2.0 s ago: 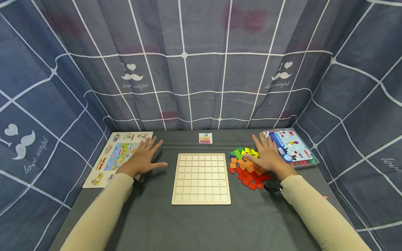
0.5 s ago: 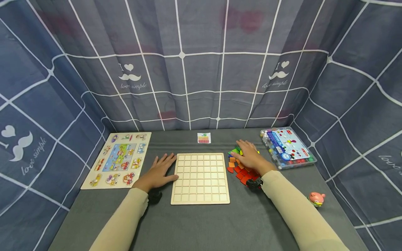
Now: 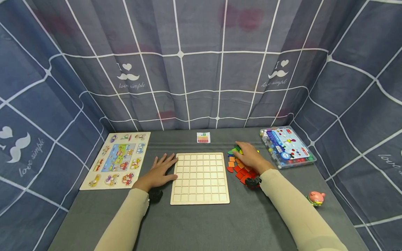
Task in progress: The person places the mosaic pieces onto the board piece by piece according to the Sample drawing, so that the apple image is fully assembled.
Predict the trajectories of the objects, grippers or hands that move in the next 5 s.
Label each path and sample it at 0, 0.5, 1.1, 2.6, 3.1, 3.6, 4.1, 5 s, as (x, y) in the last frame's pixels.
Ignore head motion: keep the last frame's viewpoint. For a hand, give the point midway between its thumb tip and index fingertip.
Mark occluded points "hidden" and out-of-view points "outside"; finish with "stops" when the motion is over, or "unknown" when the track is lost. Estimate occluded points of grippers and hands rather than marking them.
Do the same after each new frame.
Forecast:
dark green quarter-circle tile: (237, 148) (238, 148) (239, 147) (235, 147) (229, 148) (222, 149) (211, 151) (197, 156)
right hand: (234, 147) (236, 148) (237, 148) (233, 148) (227, 148) (220, 150) (210, 152) (195, 155)

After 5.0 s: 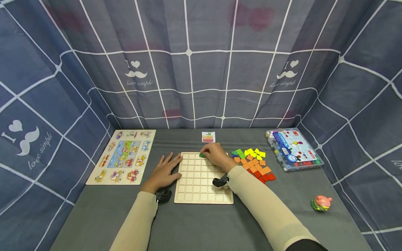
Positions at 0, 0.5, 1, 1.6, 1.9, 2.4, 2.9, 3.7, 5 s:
light green square tile: (239, 151) (239, 151) (239, 151) (239, 151) (239, 151) (239, 151) (239, 152) (239, 151) (229, 149)
right hand: (200, 155) (201, 156) (201, 157) (204, 156) (217, 150) (236, 145) (237, 152) (237, 152) (227, 152)

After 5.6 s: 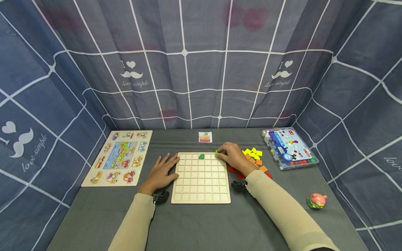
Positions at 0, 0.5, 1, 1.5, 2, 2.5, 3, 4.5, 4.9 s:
light green square tile: (218, 152) (211, 157) (208, 156) stops
right hand: (216, 155) (209, 158) (206, 159) (205, 159) (208, 158) (224, 146) (228, 152) (228, 151) (224, 152)

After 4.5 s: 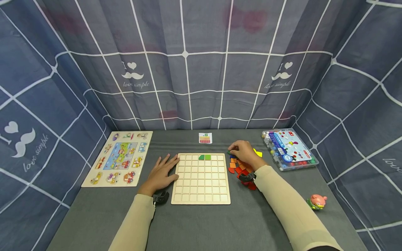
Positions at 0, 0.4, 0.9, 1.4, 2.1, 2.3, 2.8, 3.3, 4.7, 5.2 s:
dark green quarter-circle tile: (229, 152) (225, 153) (224, 154) (218, 157) (211, 164) stops
right hand: (228, 152) (224, 153) (222, 154) (217, 156) (207, 161) (206, 161) (204, 162) (203, 163) (210, 154) (231, 151)

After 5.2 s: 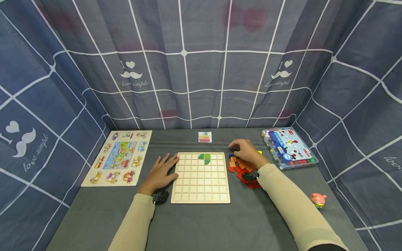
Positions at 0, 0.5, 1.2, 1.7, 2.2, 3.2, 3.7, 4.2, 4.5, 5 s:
light green square tile: (239, 155) (239, 155) (235, 155) (232, 157) (231, 161) (217, 159) (205, 161) (200, 160) stops
right hand: (231, 151) (239, 156) (235, 156) (231, 156) (229, 162) (215, 161) (204, 164) (197, 166) stops

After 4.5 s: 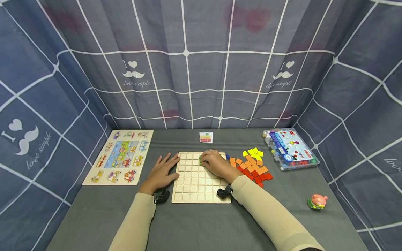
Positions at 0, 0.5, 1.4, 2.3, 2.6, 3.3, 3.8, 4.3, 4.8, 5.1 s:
small dark blue tile: (227, 158) (227, 158) (228, 157) (227, 158) (227, 159) (227, 158) (222, 158) (209, 159) (197, 162) (194, 162)
right hand: (198, 166) (198, 165) (227, 154) (225, 158) (226, 159) (227, 158) (222, 158) (208, 160) (196, 162) (193, 162)

